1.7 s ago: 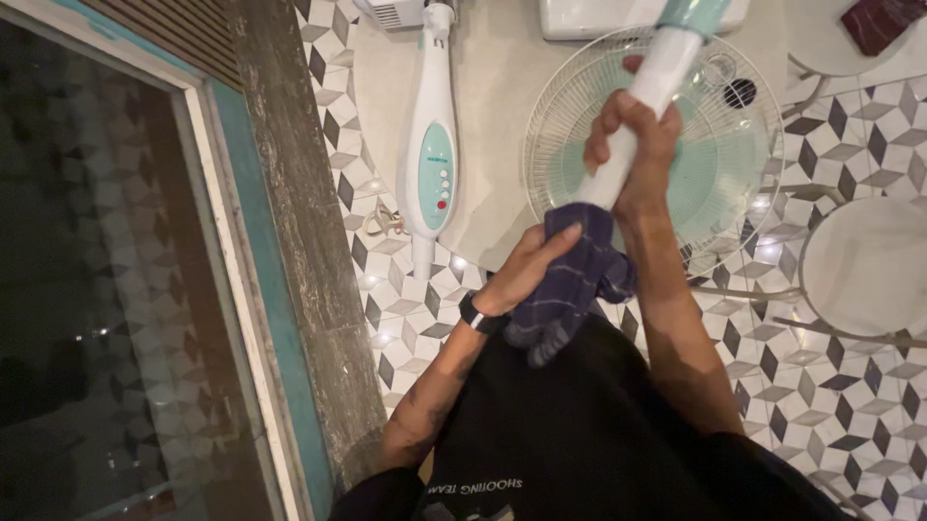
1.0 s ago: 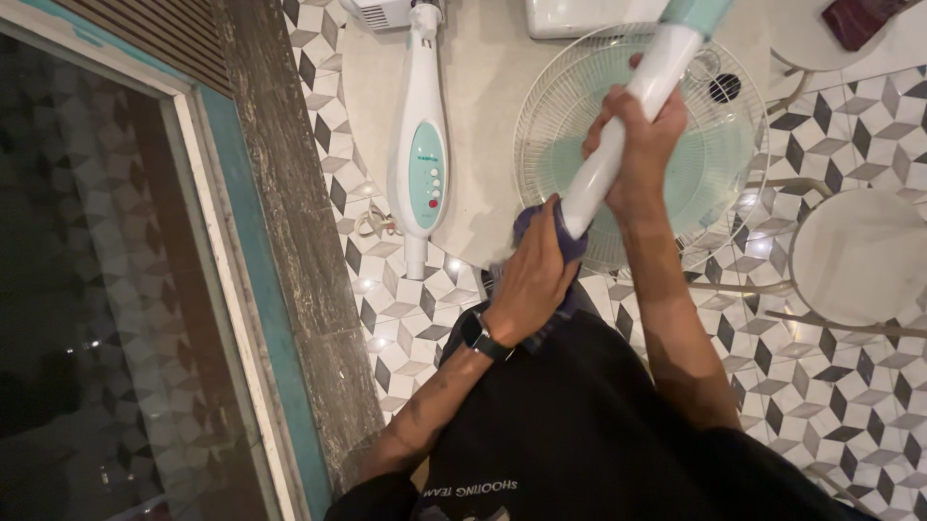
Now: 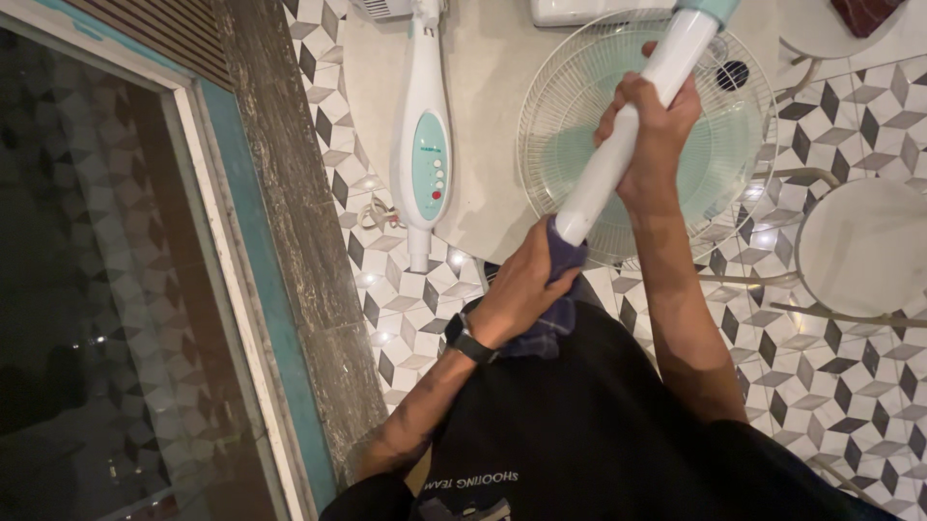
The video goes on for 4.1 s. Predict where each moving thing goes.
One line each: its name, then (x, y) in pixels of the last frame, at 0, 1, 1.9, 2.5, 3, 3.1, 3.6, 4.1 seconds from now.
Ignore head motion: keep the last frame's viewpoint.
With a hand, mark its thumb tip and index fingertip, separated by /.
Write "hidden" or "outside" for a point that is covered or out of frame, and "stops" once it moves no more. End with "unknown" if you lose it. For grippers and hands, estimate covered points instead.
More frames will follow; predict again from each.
white fan pole with teal collar and chrome tip: (620, 146) (623, 145) (625, 145) (631, 142) (599, 147) (598, 147) (644, 140) (609, 146)
navy checked cloth: (547, 292) (561, 287) (560, 291) (568, 286) (562, 268) (560, 271) (567, 294) (553, 269)
left hand: (578, 272)/(555, 213) (586, 254)/(573, 236) (586, 265)/(568, 231) (557, 224)/(586, 225) (594, 232)/(562, 180) (586, 228)/(569, 199) (583, 256)/(593, 257) (594, 229)/(563, 182)
right hand: (630, 82)/(647, 49) (629, 92)/(642, 54) (631, 91)/(639, 54) (635, 84)/(641, 45) (584, 117)/(595, 82) (580, 120)/(592, 82) (659, 69)/(667, 30) (599, 113)/(616, 77)

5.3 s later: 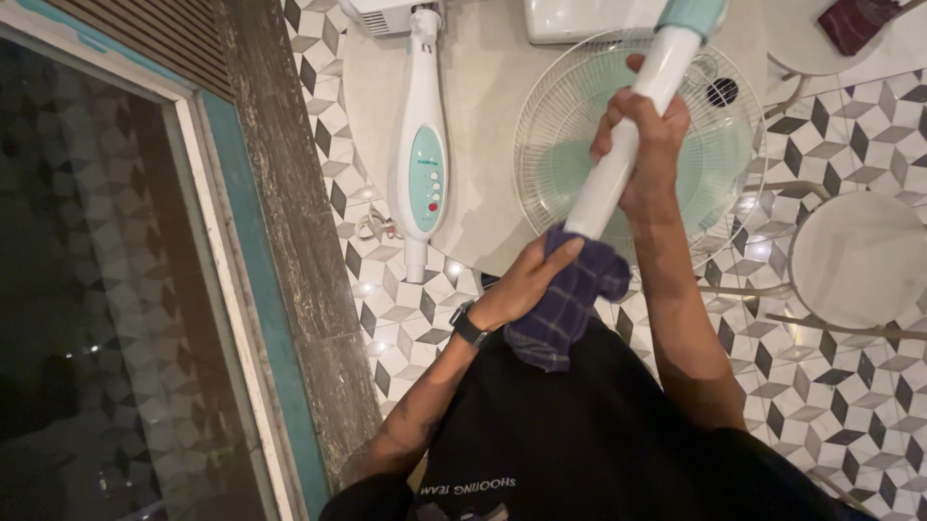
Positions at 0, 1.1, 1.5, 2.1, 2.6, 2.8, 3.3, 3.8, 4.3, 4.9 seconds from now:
white fan pole with teal collar and chrome tip: (621, 153) (621, 158) (588, 160) (607, 166) (601, 182) (626, 166) (584, 181) (623, 162) (611, 170) (630, 166)
navy checked cloth: (565, 294) (560, 304) (557, 281) (549, 290) (558, 283) (553, 302) (549, 270) (556, 296) (536, 292) (562, 302)
left hand: (577, 245)/(587, 247) (582, 281)/(571, 259) (581, 227)/(558, 200) (585, 259)/(552, 198) (563, 205)/(586, 218) (560, 235)/(583, 253) (590, 229)/(562, 184) (555, 224)/(589, 228) (588, 262)/(559, 208) (560, 232)/(591, 246)
right hand: (626, 96)/(629, 59) (628, 94)/(636, 59) (570, 127)/(583, 99) (635, 75)/(623, 85) (640, 94)/(607, 90) (707, 65)/(646, 65) (667, 93)/(599, 95) (720, 71)/(643, 73) (710, 75)/(641, 75) (737, 71)/(653, 73)

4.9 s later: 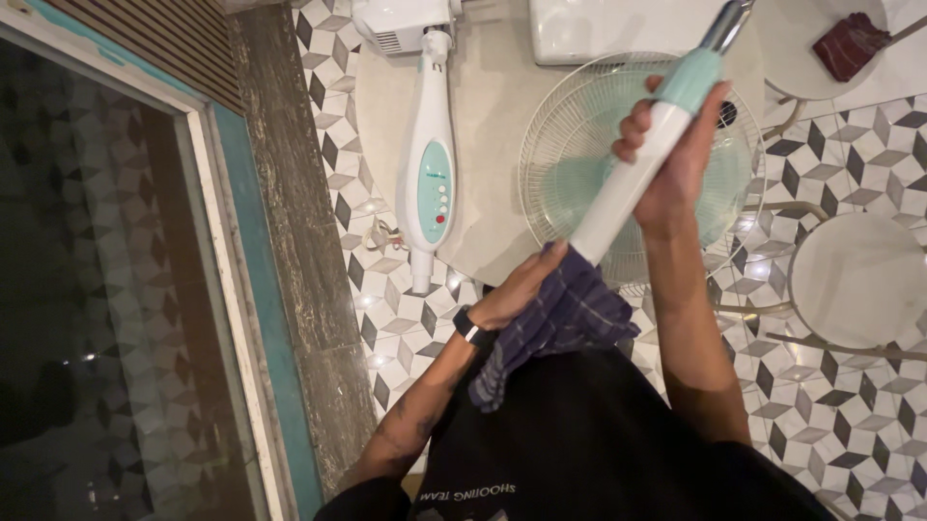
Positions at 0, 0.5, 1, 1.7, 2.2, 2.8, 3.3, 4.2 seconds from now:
white fan pole with teal collar and chrome tip: (627, 182) (599, 196) (614, 191) (659, 172) (668, 173) (626, 191) (659, 174) (652, 186)
navy checked cloth: (559, 314) (548, 299) (557, 309) (513, 297) (528, 327) (554, 294) (553, 322) (529, 304)
left hand: (558, 245)/(588, 260) (592, 262)/(561, 207) (567, 234)/(588, 255) (575, 288)/(556, 251) (569, 293)/(570, 281) (604, 259)/(579, 225) (587, 273)/(599, 281) (581, 290)/(557, 254)
right hand: (731, 95)/(651, 94) (684, 107)/(615, 110) (708, 105)/(634, 102) (797, 86)/(724, 80) (813, 94)/(735, 77) (745, 109)/(672, 99) (781, 93)/(703, 80) (799, 98)/(723, 89)

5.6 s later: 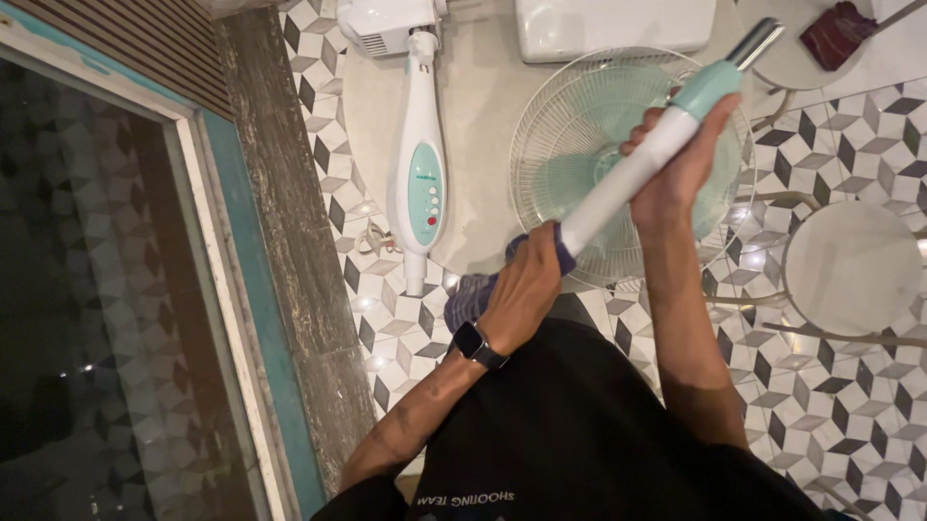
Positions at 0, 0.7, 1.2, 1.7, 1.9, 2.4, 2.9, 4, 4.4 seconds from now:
white fan pole with teal collar and chrome tip: (617, 188) (630, 183) (616, 187) (599, 197) (621, 175) (619, 184) (595, 199) (629, 184) (626, 181)
navy checked cloth: (510, 281) (559, 301) (543, 292) (557, 289) (546, 309) (539, 292) (554, 290) (556, 307) (527, 314)
left hand: (547, 268)/(551, 224) (571, 241)/(591, 261) (583, 279)/(564, 216) (565, 214)/(593, 237) (553, 227)/(590, 256) (573, 286)/(562, 223) (578, 222)/(586, 248) (574, 247)/(590, 267) (567, 295)/(551, 248)
right hand: (740, 104)/(675, 102) (736, 92)/(662, 90) (720, 104)/(649, 100) (688, 106)/(619, 106) (717, 92)/(645, 87) (729, 98)/(661, 99) (687, 110)/(625, 117) (735, 97)/(665, 89) (736, 98)/(668, 95)

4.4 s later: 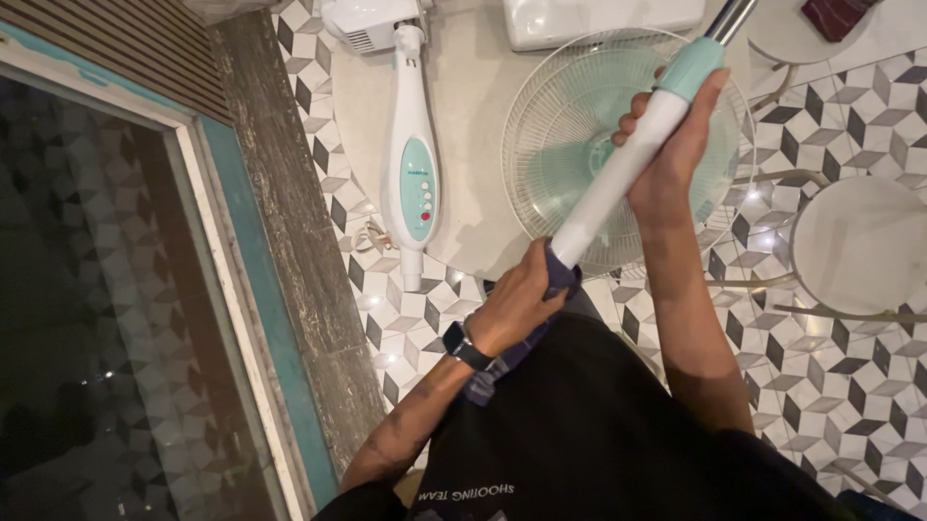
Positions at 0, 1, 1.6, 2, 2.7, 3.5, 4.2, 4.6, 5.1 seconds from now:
white fan pole with teal collar and chrome tip: (621, 171) (619, 175) (609, 184) (621, 187) (602, 207) (595, 207) (628, 198) (598, 204) (593, 209)
navy checked cloth: (527, 310) (526, 273) (558, 287) (554, 305) (564, 289) (544, 289) (537, 318) (546, 299) (557, 300)
left hand: (567, 289)/(549, 242) (565, 261)/(558, 205) (587, 231)/(589, 220) (589, 263)/(576, 243) (572, 227)/(588, 245) (597, 252)/(576, 198) (576, 297)/(561, 257) (599, 260)/(570, 207) (561, 222)/(590, 243)
right hand: (731, 80)/(662, 80) (724, 91)/(658, 106) (711, 96)/(644, 96) (733, 96)/(662, 105) (654, 96)/(668, 86) (657, 92)/(673, 86) (725, 61)/(730, 63) (648, 92)/(656, 83) (639, 94)/(643, 85)

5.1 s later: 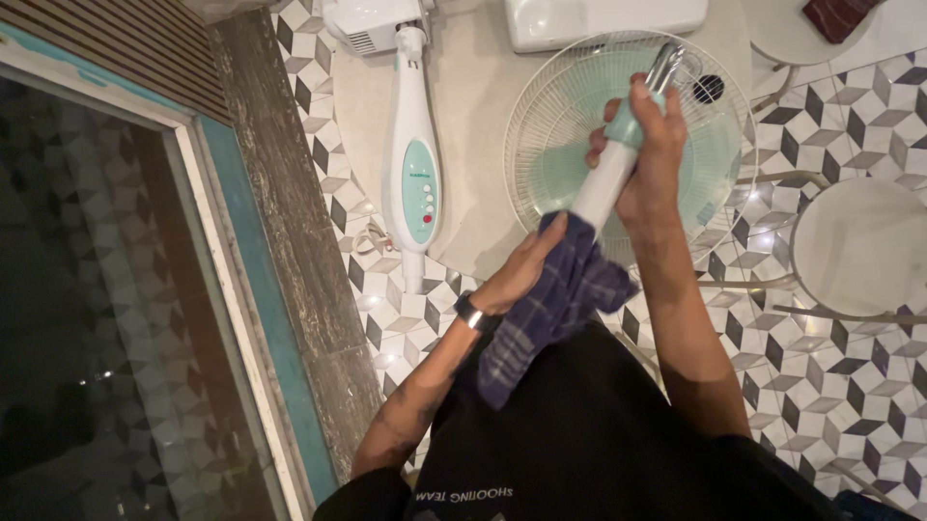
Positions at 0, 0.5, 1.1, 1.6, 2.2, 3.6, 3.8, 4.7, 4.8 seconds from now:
white fan pole with teal collar and chrome tip: (591, 207) (573, 212) (611, 199) (576, 215) (535, 205) (521, 214) (538, 214) stops
navy checked cloth: (555, 298) (542, 282) (550, 309) (558, 275) (534, 263) (520, 279) (531, 229) (527, 223) (529, 236)
left hand: (558, 220)/(588, 240) (594, 229)/(562, 194) (577, 245)/(590, 258) (590, 213)/(574, 205) (514, 181)/(538, 171) (498, 117)/(532, 121) (524, 120)/(552, 121) (533, 132)/(556, 132) (532, 134)/(557, 137)
right hand: (637, 91)/(640, 82) (602, 103)/(612, 95) (681, 72)/(686, 77) (612, 110)/(592, 107) (587, 160)/(551, 162) (529, 248)/(526, 216) (536, 187)/(527, 168) (528, 189)/(537, 158) (540, 180)/(531, 173)

